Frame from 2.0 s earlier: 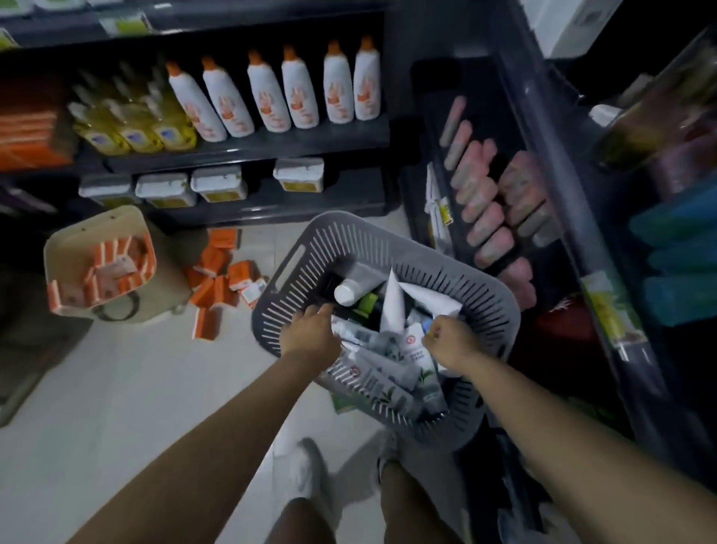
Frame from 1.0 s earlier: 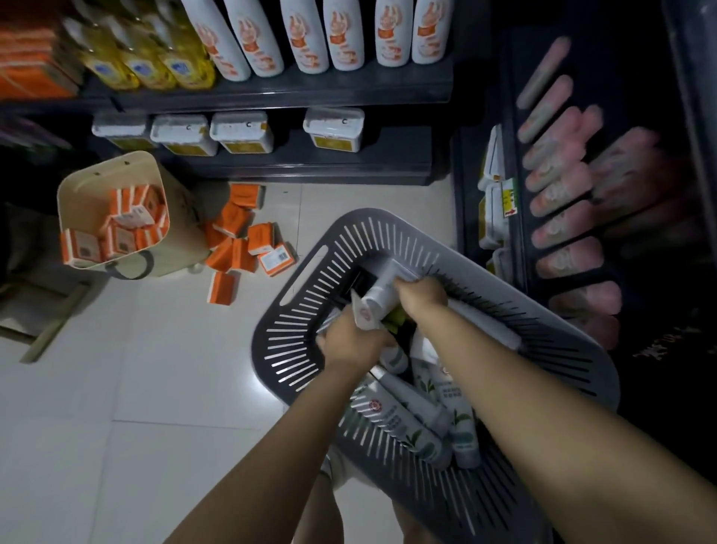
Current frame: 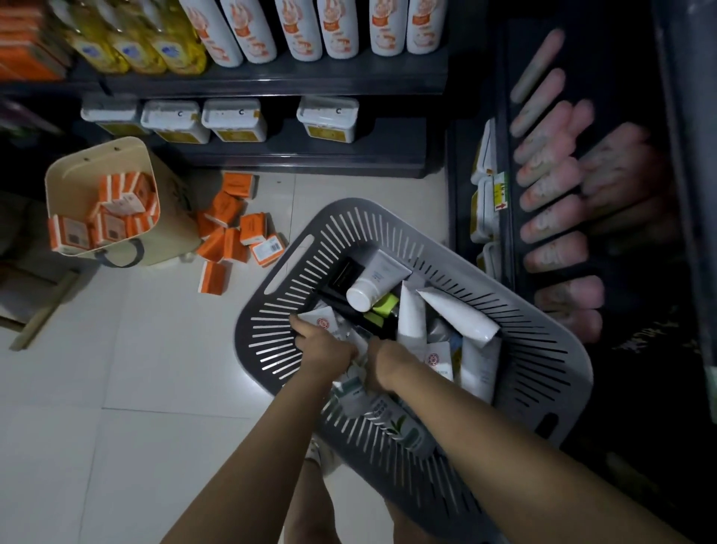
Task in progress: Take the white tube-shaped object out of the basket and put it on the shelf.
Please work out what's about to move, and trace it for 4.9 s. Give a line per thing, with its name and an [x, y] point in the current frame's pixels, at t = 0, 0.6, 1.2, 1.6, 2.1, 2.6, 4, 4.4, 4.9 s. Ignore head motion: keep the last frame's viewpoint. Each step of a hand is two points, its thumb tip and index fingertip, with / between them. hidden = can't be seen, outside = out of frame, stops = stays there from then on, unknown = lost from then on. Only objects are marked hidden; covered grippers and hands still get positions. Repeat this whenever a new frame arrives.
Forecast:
white tube with red logo and green leaves: [338, 357] [322, 343] hidden hidden hidden hidden hidden hidden hidden
white tube with red logo and green leaves: [361, 348] [418, 384] hidden hidden hidden hidden hidden hidden hidden
left hand: [354, 350]/[296, 318] [344, 356]/[334, 336] unknown
right hand: [367, 381]/[375, 353] [391, 384]/[414, 344] unknown

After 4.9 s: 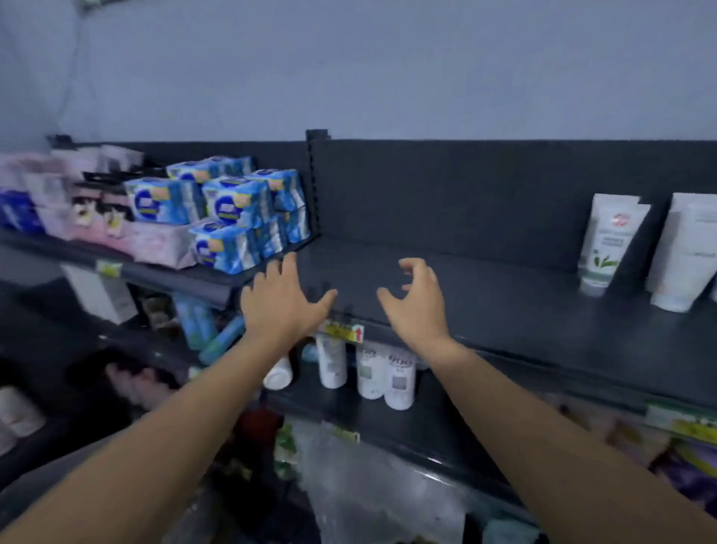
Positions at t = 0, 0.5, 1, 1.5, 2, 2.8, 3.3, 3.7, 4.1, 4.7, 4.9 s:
white tube with blue logo: hidden [79, 526] [79, 526] [79, 518] [58, 516] [146, 298] [436, 228] [496, 222] [503, 217] stops
white tube with blue logo: hidden [120, 512] [120, 512] [117, 507] [117, 498] [205, 311] [511, 265] [568, 264] [533, 244] [511, 242] [505, 242]
left hand: [335, 285]/[289, 249] [11, 430]/outside [52, 495]/[8, 504] [83, 517]/[56, 536] [75, 501]/[48, 523] [176, 310]/[154, 297] [459, 253]/[423, 223] [513, 246]/[476, 221] [518, 240]/[494, 222] [511, 224]/[493, 225] [501, 245]/[493, 233]
right hand: [381, 284]/[398, 258] [87, 443]/[118, 428] [122, 484]/[133, 483] [110, 521]/[131, 496] [103, 521]/[130, 487] [189, 299]/[240, 304] [478, 260]/[525, 263] [530, 262]/[574, 262] [504, 245]/[542, 241] [484, 243]/[522, 247] [480, 241]/[517, 246]

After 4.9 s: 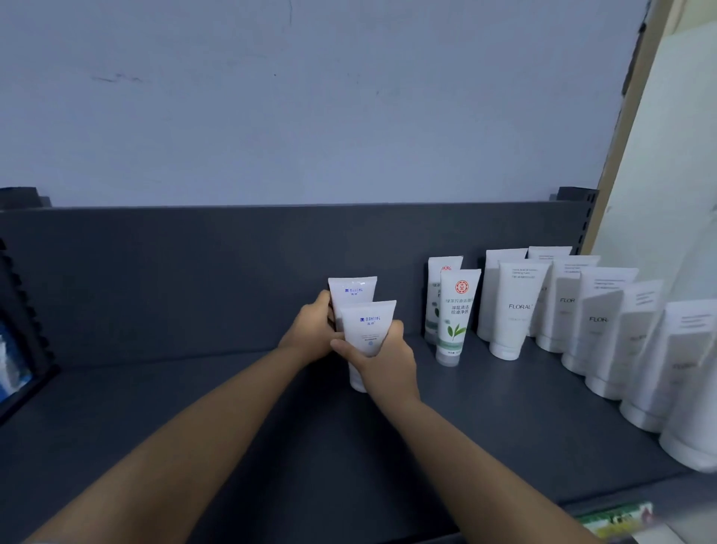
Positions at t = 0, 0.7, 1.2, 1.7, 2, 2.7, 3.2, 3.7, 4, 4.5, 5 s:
white tube with red logo and green leaves: hidden hidden hidden hidden hidden outside outside hidden hidden hidden [424, 407]
white tube with red logo and green leaves: hidden hidden hidden hidden hidden outside outside outside hidden outside [503, 378]
left hand: [355, 333]/[340, 315] [339, 327]/[333, 326] [206, 374]/[185, 367] unknown
right hand: [333, 340]/[375, 335] [329, 354]/[369, 349] [254, 387]/[310, 311] unknown

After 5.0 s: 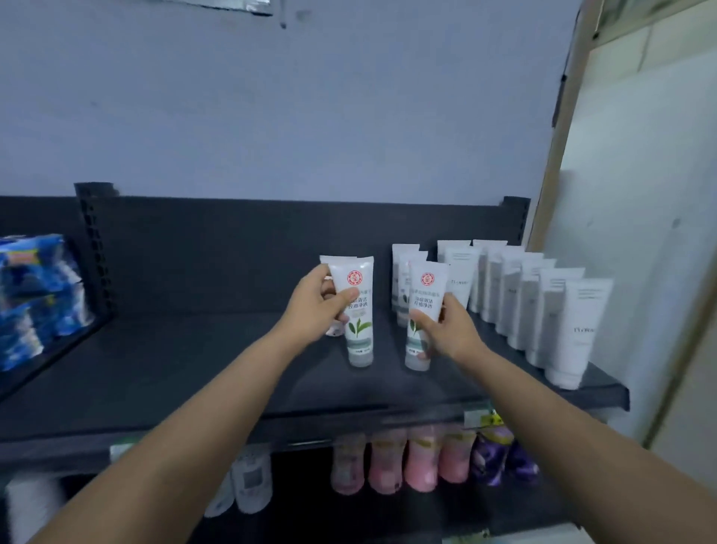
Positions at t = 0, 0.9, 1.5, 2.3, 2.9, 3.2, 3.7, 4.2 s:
white tube with red logo and green leaves: [356, 310] [413, 269] [411, 286] stops
left hand: [352, 291]/[347, 281] [402, 298]/[406, 286] [346, 334]/[338, 314] outside outside outside outside outside
right hand: [412, 310]/[424, 304] [408, 331]/[413, 311] [409, 317]/[438, 288] outside outside outside outside outside

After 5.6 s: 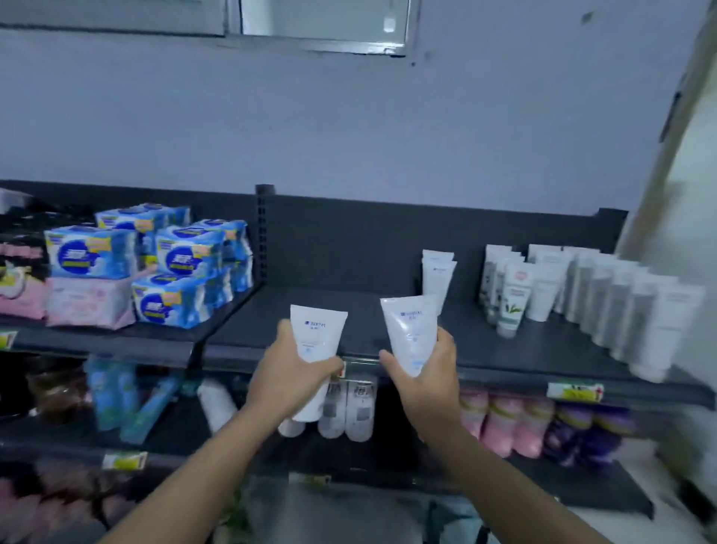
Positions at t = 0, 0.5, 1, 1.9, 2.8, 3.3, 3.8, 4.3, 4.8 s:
white tube with blue logo: [314, 357] [434, 304] [440, 288] [441, 280] stops
white tube with blue logo: [411, 339] [500, 317] [462, 308] [446, 309] stops
white tube with red logo and green leaves: outside outside outside outside outside outside outside outside [81, 477]
left hand: [342, 362]/[307, 338] [460, 306]/[422, 288] [451, 309]/[435, 292] [327, 349]/[283, 318] outside outside outside outside outside
right hand: [383, 350]/[424, 323] [475, 328]/[509, 314] [439, 323]/[467, 305] [345, 331]/[362, 280] outside outside outside outside [45, 516]/[85, 492]

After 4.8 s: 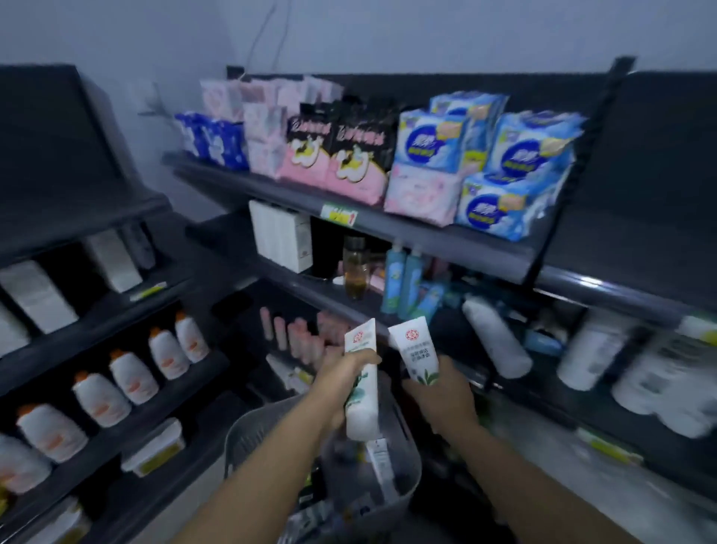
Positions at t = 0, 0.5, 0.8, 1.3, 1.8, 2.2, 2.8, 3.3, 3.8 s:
white tube with red logo and green leaves: [361, 378] outside outside outside outside outside outside outside hidden
white tube with red logo and green leaves: [418, 359] outside outside outside outside outside outside outside hidden
left hand: [377, 366]/[372, 369] outside outside outside outside outside outside outside [398, 509]/[319, 457]
right hand: [398, 381]/[421, 374] outside outside outside outside outside outside outside outside/[472, 480]

